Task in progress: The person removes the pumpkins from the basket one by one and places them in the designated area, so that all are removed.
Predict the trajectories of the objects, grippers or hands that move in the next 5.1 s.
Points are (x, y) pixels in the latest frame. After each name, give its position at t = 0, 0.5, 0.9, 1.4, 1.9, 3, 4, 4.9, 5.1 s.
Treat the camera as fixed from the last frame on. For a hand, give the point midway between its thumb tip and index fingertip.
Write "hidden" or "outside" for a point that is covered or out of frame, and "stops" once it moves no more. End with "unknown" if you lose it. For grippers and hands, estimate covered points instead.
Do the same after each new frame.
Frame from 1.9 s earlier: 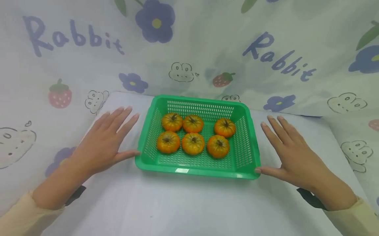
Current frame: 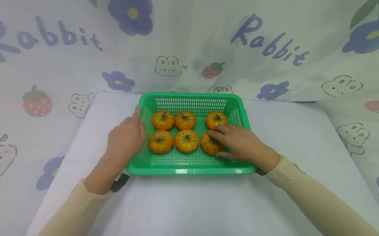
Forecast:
small orange pumpkin: (211, 144) (211, 144) (211, 144) (211, 143) (211, 139) (229, 135) (267, 129) (269, 134) (268, 134)
left hand: (133, 112) (131, 113) (129, 119) (130, 121) (129, 119) stops
right hand: (209, 145) (211, 145) (211, 146) (208, 143) (211, 140) (232, 137) (270, 130) (270, 134) (271, 135)

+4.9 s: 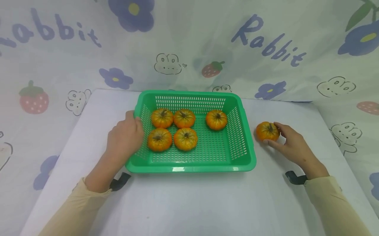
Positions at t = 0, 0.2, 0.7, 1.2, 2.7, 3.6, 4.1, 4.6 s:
right hand: (268, 133) (268, 134) (267, 133) (269, 127) (221, 123) (215, 121) stops

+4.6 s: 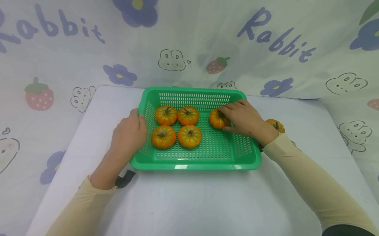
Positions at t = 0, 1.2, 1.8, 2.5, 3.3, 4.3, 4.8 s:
small orange pumpkin: (219, 119) (218, 121) (216, 118) (221, 115) (247, 120) (282, 128) (292, 128)
right hand: (219, 120) (217, 121) (216, 118) (221, 116) (248, 123) (285, 130) (295, 129)

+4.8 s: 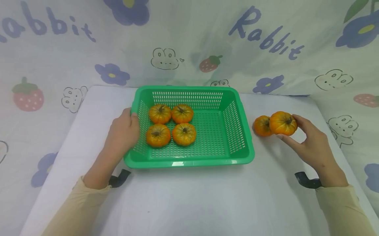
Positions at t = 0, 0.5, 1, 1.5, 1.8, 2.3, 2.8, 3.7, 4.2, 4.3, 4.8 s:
right hand: (286, 125) (292, 124) (295, 125) (291, 127) (289, 128) (289, 129) (291, 128) (253, 112) (220, 119) (214, 121) (193, 128)

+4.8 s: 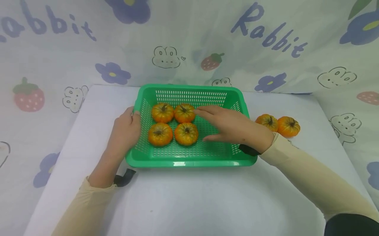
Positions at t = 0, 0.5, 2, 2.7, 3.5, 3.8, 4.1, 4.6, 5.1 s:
small orange pumpkin: (187, 134) (187, 134) (186, 134) (186, 134) (186, 134) (187, 134) (194, 133) (210, 133) (251, 127)
right hand: (196, 127) (188, 130) (186, 134) (185, 134) (186, 133) (187, 133) (196, 133) (214, 133) (255, 131)

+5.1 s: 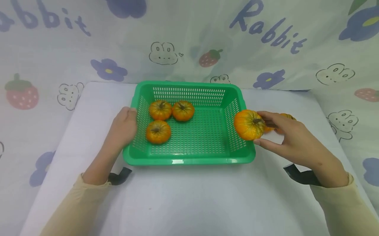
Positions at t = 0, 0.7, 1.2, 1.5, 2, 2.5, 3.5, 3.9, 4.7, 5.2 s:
small orange pumpkin: (249, 125) (269, 123) (257, 125) (250, 125) (246, 124) (244, 122) (241, 120) (241, 120) hidden hidden
right hand: (254, 129) (274, 127) (258, 128) (252, 126) (246, 124) (250, 120) (252, 114) (245, 105) (191, 104) (180, 109)

